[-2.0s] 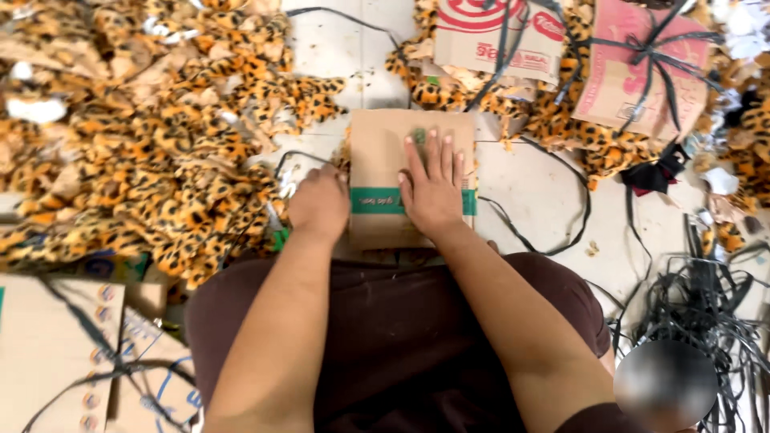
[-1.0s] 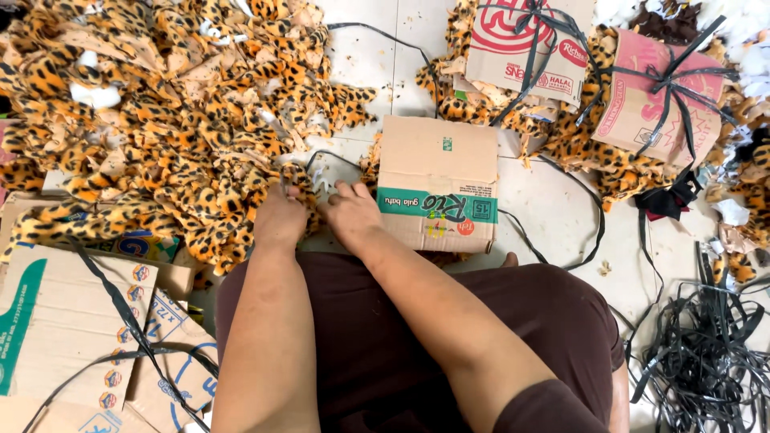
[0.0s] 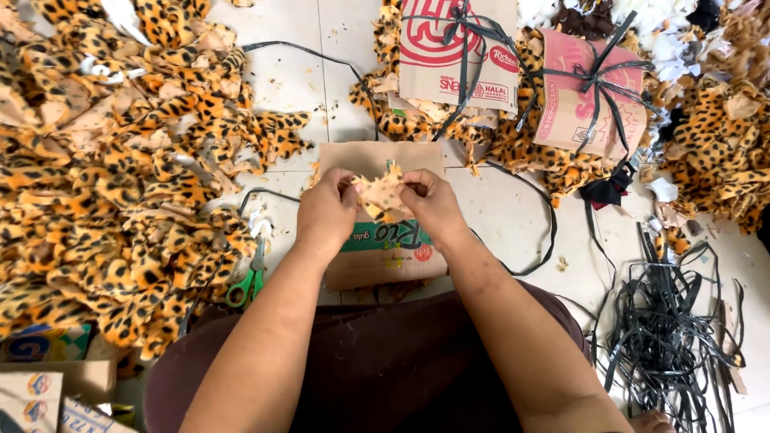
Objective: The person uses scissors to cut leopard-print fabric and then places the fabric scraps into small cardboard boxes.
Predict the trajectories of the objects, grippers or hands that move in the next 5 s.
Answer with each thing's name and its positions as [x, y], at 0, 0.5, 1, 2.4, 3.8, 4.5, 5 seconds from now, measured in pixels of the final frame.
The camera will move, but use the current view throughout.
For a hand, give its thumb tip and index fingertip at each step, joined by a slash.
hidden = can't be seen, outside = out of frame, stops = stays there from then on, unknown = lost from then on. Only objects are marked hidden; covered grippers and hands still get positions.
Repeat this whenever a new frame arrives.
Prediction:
small jagged leopard-print scrap: [379, 192] [381, 158] stops
small leopard-print scrap with tan backing: [282, 132] [282, 132] [252, 112] [439, 164] hidden [405, 162] [405, 162]
narrow leopard-print fabric strip: hidden hidden hidden [271, 114] [231, 114] [296, 171] [367, 190]
left hand: [356, 190]/[355, 182] [254, 172]/[261, 153] [235, 151]/[237, 133] [396, 214]/[394, 188] [290, 165]/[297, 165] [265, 135]/[277, 124] [342, 176]/[337, 157]
right hand: [400, 188]/[403, 181] [317, 141]/[315, 136] [271, 107]/[267, 104] [452, 164]/[458, 150] [259, 103]/[256, 109] [328, 186]/[325, 169] [397, 226]/[399, 203]

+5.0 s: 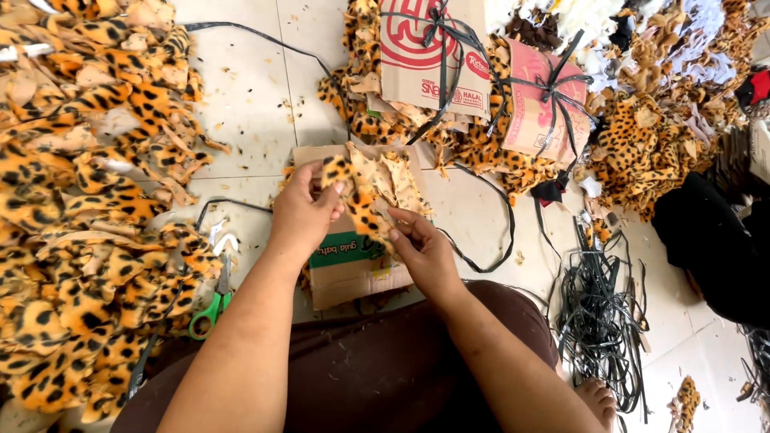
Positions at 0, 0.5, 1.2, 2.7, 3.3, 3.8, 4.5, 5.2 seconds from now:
long leopard-print fabric strip: hidden hidden hidden [162, 115] [225, 111] [307, 152] [301, 160] [362, 179]
left hand: [334, 186]/[324, 165] [344, 195]/[341, 174] [362, 234]/[337, 170] [152, 158]/[135, 140] [179, 135]/[228, 126] [331, 160]/[338, 155] [288, 173]/[277, 172] [296, 188]/[314, 169]
right hand: [389, 237]/[389, 212] [388, 200]/[379, 183] [392, 216]/[392, 207] [151, 107]/[176, 102] [247, 103]/[239, 90] [345, 245]/[340, 226] [368, 193]/[366, 188] [436, 202]/[426, 202]

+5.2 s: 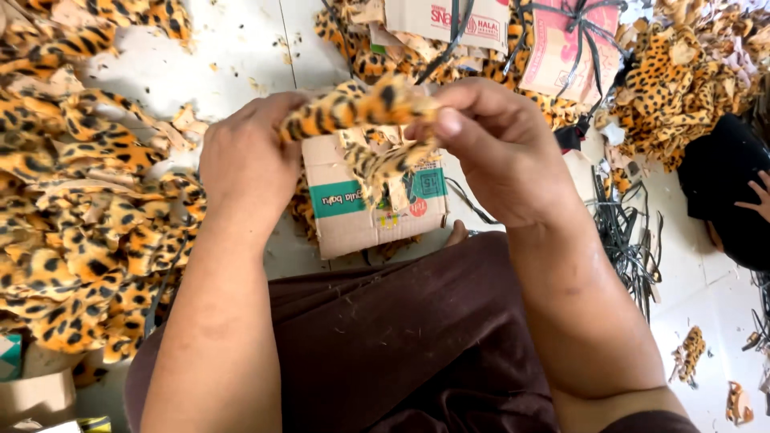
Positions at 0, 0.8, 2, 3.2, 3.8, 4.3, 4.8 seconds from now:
long leopard-print fabric strip: [359, 106] [393, 154] [362, 136] [352, 140] [368, 126] [375, 135] [368, 139]
left hand: [289, 123]/[308, 102] [346, 182]/[341, 154] [323, 158]/[315, 157] [336, 166]/[340, 172] [321, 143]/[313, 151] [353, 153]/[356, 132] [373, 169]/[367, 127]
right hand: [439, 122]/[428, 123] [442, 132]/[442, 131] [386, 123]/[388, 120] [342, 115]/[350, 107] [403, 125]/[396, 117] [393, 145]/[393, 152] [374, 157]/[377, 120]

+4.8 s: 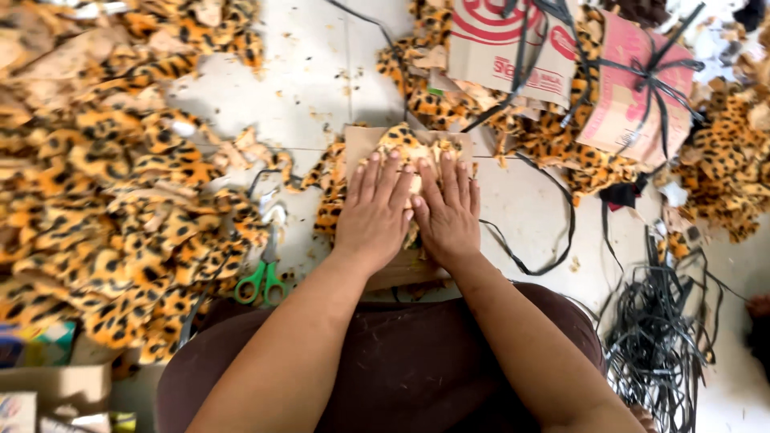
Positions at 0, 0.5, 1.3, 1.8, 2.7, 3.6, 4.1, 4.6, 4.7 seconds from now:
short leopard-print fabric strip: hidden hidden [149, 27] [221, 100] [422, 154] stops
left hand: [411, 213]/[410, 171] [334, 156]/[313, 123] [217, 119]/[196, 94] [183, 86]/[181, 61] [375, 174]/[392, 165] [390, 170]/[391, 159] [405, 177]/[410, 143] [269, 120]/[221, 95] [211, 131]/[187, 120]
right hand: [413, 200]/[421, 164] [420, 194]/[427, 156] [161, 42]/[157, 20] [263, 115]/[265, 95] [455, 159]/[462, 138] [448, 149]/[448, 140] [455, 147]/[450, 121] [326, 114]/[318, 82] [190, 97]/[166, 79]

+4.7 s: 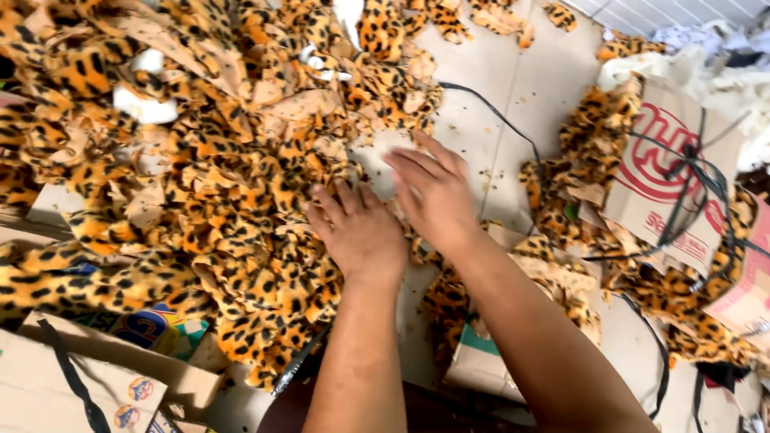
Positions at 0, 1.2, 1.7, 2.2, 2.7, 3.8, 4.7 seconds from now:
wide leopard-print scrap with tan backing: hidden [311, 143] [297, 123] [467, 183] [529, 364] [508, 388] [508, 388]
long tapered leopard-print scrap with tan backing: hidden [299, 181] [298, 186] [407, 193] [461, 271] [624, 408] [562, 281]
left hand: [389, 203]/[366, 184] [295, 179]/[276, 190] [272, 191]/[285, 181] [397, 170]/[403, 161] [447, 246]/[473, 240] outside/[576, 416] [526, 256]/[526, 249]
right hand: [393, 176]/[383, 158] [349, 148]/[329, 137] [304, 117]/[308, 101] [471, 186]/[479, 175] [546, 383]/[532, 350] [659, 396]/[639, 377] [598, 302]/[611, 296]

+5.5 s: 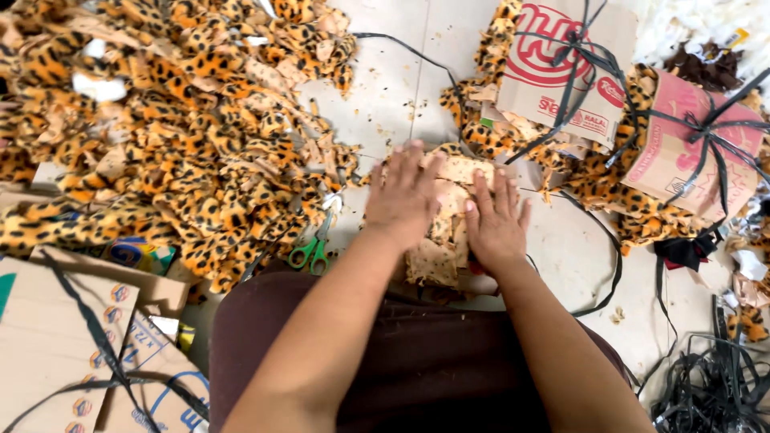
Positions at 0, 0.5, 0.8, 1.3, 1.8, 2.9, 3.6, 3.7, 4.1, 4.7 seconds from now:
leaf-shaped leopard-print scrap: hidden [257, 200] [236, 152] [251, 161] [432, 194] [448, 247] [450, 248] [450, 247] [448, 247] [449, 260]
left hand: [439, 196]/[439, 160] [231, 206]/[221, 205] [144, 196]/[154, 180] [215, 154]/[263, 171] [397, 193]/[391, 180] [386, 218]/[396, 200] [398, 203]/[412, 180] [400, 200]/[411, 178] [394, 196]/[398, 179] [395, 255]/[389, 249]
right hand: [467, 203]/[478, 171] [259, 221]/[279, 201] [251, 150]/[257, 148] [266, 164]/[258, 141] [497, 220]/[497, 208] [512, 258]/[510, 250] [508, 270]/[506, 265] [504, 270]/[508, 265] [493, 280]/[499, 273] [510, 271]/[513, 258]

